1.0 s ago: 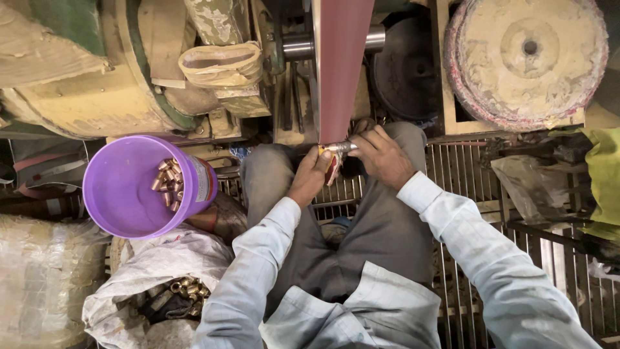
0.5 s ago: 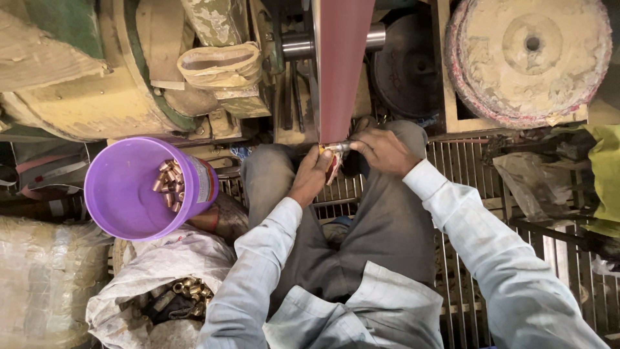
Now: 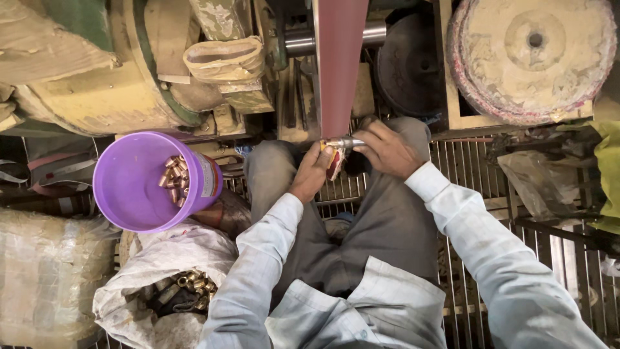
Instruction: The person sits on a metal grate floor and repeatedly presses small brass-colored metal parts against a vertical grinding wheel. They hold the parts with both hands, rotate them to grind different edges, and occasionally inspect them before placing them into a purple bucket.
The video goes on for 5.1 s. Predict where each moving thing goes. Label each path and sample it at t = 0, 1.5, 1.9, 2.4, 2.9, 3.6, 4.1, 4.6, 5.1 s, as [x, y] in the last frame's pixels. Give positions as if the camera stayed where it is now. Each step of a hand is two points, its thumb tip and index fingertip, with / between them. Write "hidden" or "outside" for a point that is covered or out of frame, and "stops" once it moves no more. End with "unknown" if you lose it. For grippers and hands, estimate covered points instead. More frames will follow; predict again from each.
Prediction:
steel holder rod: [351, 142] [349, 141] [360, 161] [347, 142] [347, 140] [349, 146] [343, 168] [336, 216] [329, 295]
small brass fitting: [333, 143] [332, 142] [341, 164] [331, 144] [331, 142] [332, 148] [327, 169] [313, 213] [194, 288]
red and white cloth pad: [335, 163] [335, 160] [339, 174] [333, 163] [332, 161] [332, 164] [321, 188] [309, 231] [207, 299]
left hand: [329, 148]/[335, 147] [329, 145]/[335, 144] [335, 173]/[339, 156] [328, 148]/[337, 148] [326, 146]/[336, 146] [327, 149]/[334, 147] [318, 170]/[326, 165] [299, 215]/[310, 205] [183, 297]/[198, 280]
right hand: [356, 151]/[354, 137] [355, 135]/[359, 152] [367, 171]/[362, 152] [356, 146]/[352, 134] [351, 148]/[349, 133] [354, 149]/[350, 137] [351, 175]/[350, 156] [348, 221]/[344, 210] [342, 291]/[310, 278]

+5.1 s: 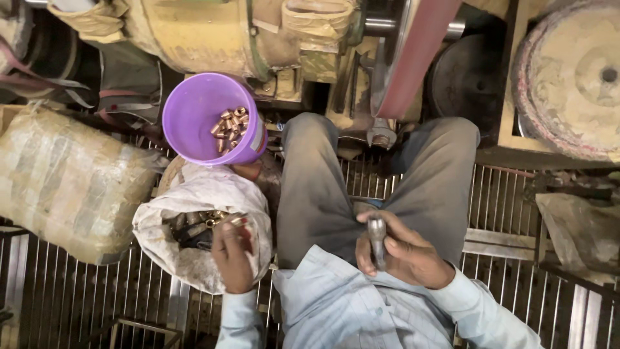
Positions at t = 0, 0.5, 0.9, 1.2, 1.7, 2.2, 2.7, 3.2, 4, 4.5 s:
steel holder rod: [378, 240] [370, 252] [371, 258] [371, 261] [364, 259] [369, 259] [371, 250] [374, 242] [373, 251] [386, 247]
red and white cloth pad: [245, 236] [228, 240] hidden hidden hidden hidden hidden hidden hidden hidden
left hand: [227, 225]/[241, 217] [215, 230]/[219, 228] [231, 221]/[231, 227] [238, 220]/[234, 225] stops
right hand: [392, 238]/[361, 223] [380, 222]/[370, 266] [362, 245]/[359, 268] [378, 224]/[369, 272] [353, 258]/[360, 266] [372, 233]/[340, 239] [371, 231]/[364, 253] [368, 244]/[363, 244] [381, 233]/[358, 242] [400, 217]/[377, 255]

